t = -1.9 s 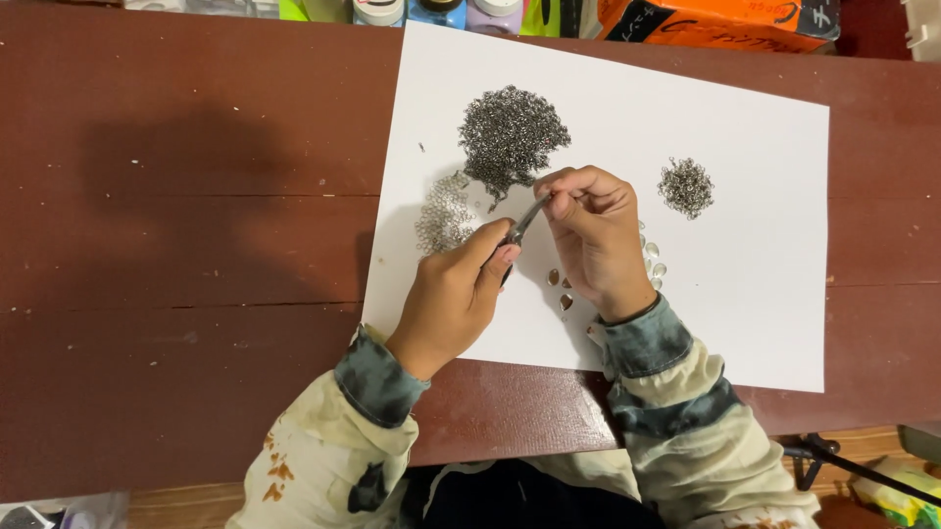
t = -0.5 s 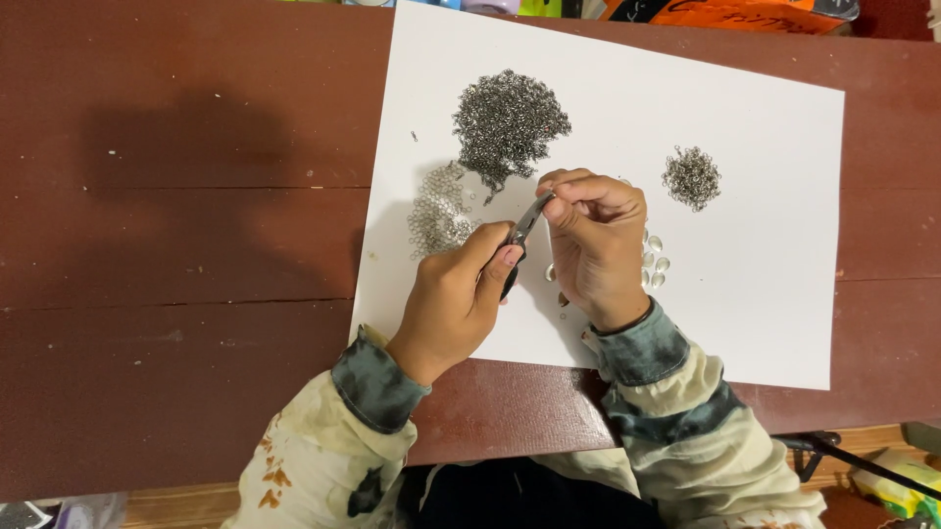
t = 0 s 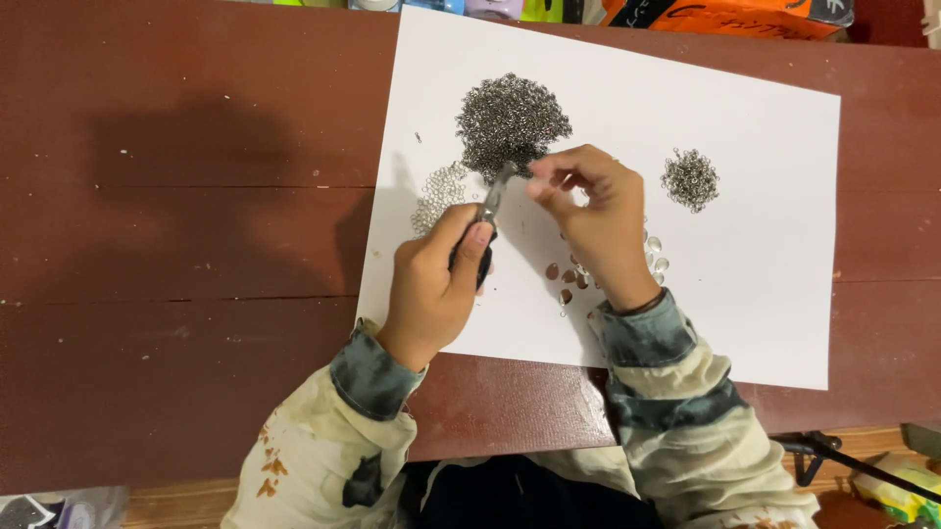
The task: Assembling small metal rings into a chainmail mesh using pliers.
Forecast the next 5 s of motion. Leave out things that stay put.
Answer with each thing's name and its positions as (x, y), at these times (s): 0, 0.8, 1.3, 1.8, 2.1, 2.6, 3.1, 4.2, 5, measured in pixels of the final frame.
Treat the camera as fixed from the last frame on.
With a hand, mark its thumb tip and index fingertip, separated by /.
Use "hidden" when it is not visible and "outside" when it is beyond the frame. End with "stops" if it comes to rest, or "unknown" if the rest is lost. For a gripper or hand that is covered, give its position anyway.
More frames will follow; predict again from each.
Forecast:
black-handled pliers: (485, 219) (472, 218) (489, 226) (496, 229) (499, 230) (504, 243) (495, 235) (496, 241) (446, 206)
small metal ring: hidden hidden (527, 183) (534, 178) (536, 182) (543, 195) (538, 200) (541, 197) (512, 177)
left hand: (476, 226)/(493, 229) (463, 223)/(480, 234) (480, 233)/(494, 237) (487, 234)/(500, 240) (490, 238)/(509, 247) (498, 250)/(517, 265) (486, 254)/(489, 225) (490, 252)/(489, 255) (437, 220)/(448, 218)
right hand: (520, 185)/(535, 170) (512, 194)/(509, 194) (532, 174)/(531, 177) (534, 181)/(544, 170) (536, 180)/(546, 164) (542, 190)/(554, 123) (536, 195)/(564, 104) (538, 194)/(574, 90) (523, 177)/(517, 170)

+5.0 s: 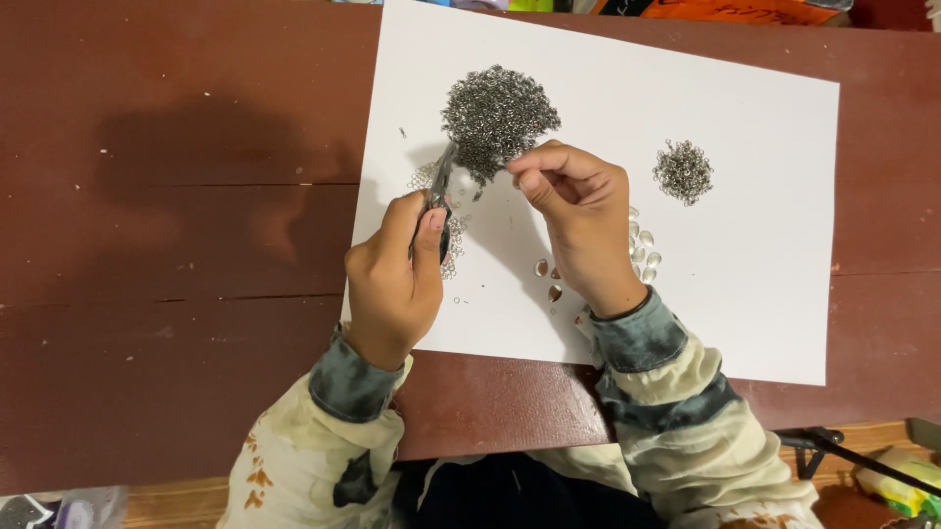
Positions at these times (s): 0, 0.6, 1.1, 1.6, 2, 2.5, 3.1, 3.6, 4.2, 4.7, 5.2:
black-handled pliers: (435, 201) (431, 196) (430, 188) (427, 188) (426, 193) (468, 211) (440, 196) (429, 193) (438, 194) (455, 210) (481, 227)
small metal ring: (504, 170) (479, 180) hidden hidden hidden hidden hidden hidden hidden hidden hidden
left hand: (426, 216)/(438, 214) (422, 207)/(433, 214) (421, 209)/(430, 210) (422, 207)/(429, 208) (419, 211)/(428, 212) (465, 224)/(470, 225) (432, 210)/(445, 215) (420, 204)/(436, 215) (425, 208)/(438, 216) (451, 220)/(464, 231) (473, 235)/(492, 244)
right hand: (515, 170)/(509, 163) (481, 180)/(485, 179) (474, 187)/(466, 186) (472, 186)/(473, 186) (473, 184)/(469, 186) (508, 162)/(514, 134) (490, 175)/(498, 167) (474, 216)/(468, 215) (467, 214)/(479, 215) (499, 175)/(503, 172) (518, 173)/(530, 150)

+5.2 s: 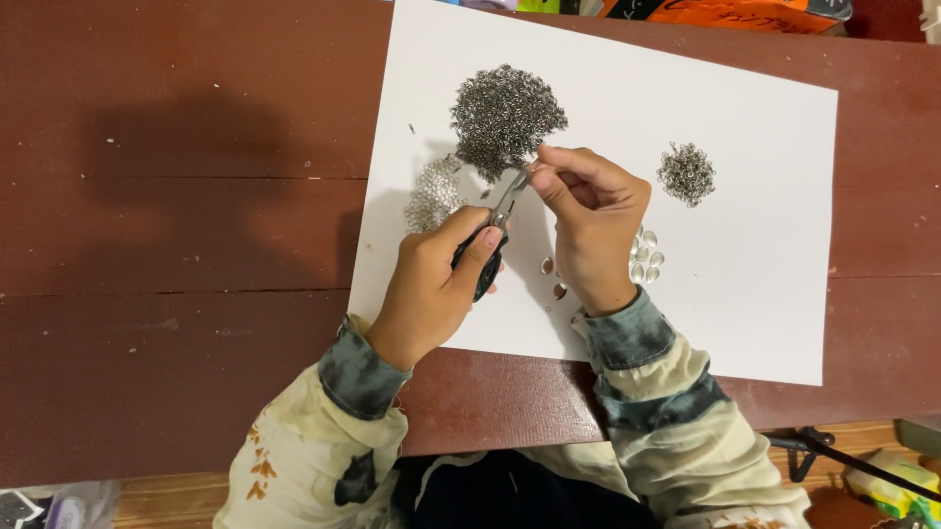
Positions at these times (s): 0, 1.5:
left hand: (487, 230)/(505, 239) (486, 235)/(485, 246)
right hand: (532, 170)/(544, 148) (522, 186)/(529, 166)

